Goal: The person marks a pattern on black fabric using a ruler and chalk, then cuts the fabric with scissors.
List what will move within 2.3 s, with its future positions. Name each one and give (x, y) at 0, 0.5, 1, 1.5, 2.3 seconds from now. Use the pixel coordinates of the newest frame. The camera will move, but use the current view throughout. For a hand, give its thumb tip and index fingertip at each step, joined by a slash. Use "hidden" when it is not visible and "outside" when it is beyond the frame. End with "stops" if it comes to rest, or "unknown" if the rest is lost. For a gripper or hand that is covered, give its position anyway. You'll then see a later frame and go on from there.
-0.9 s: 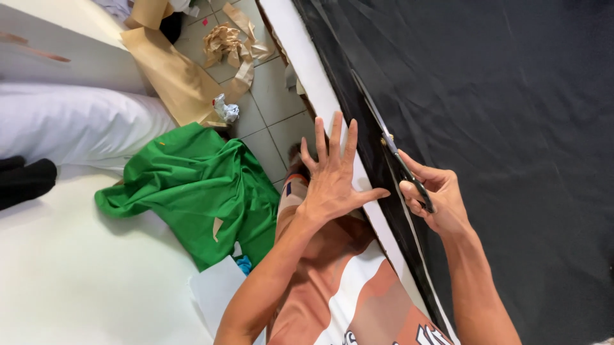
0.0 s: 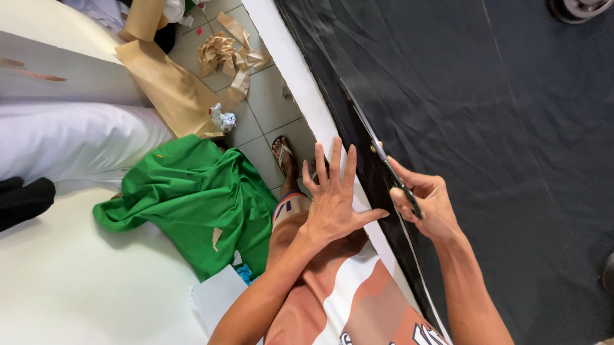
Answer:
black-handled tailor's scissors: (380, 150) (376, 142) (369, 135) (365, 120) (358, 108)
right hand: (391, 194)/(393, 161) (389, 184)/(389, 153) (380, 178)/(382, 146) (377, 163)/(377, 132) (370, 149)/(370, 120)

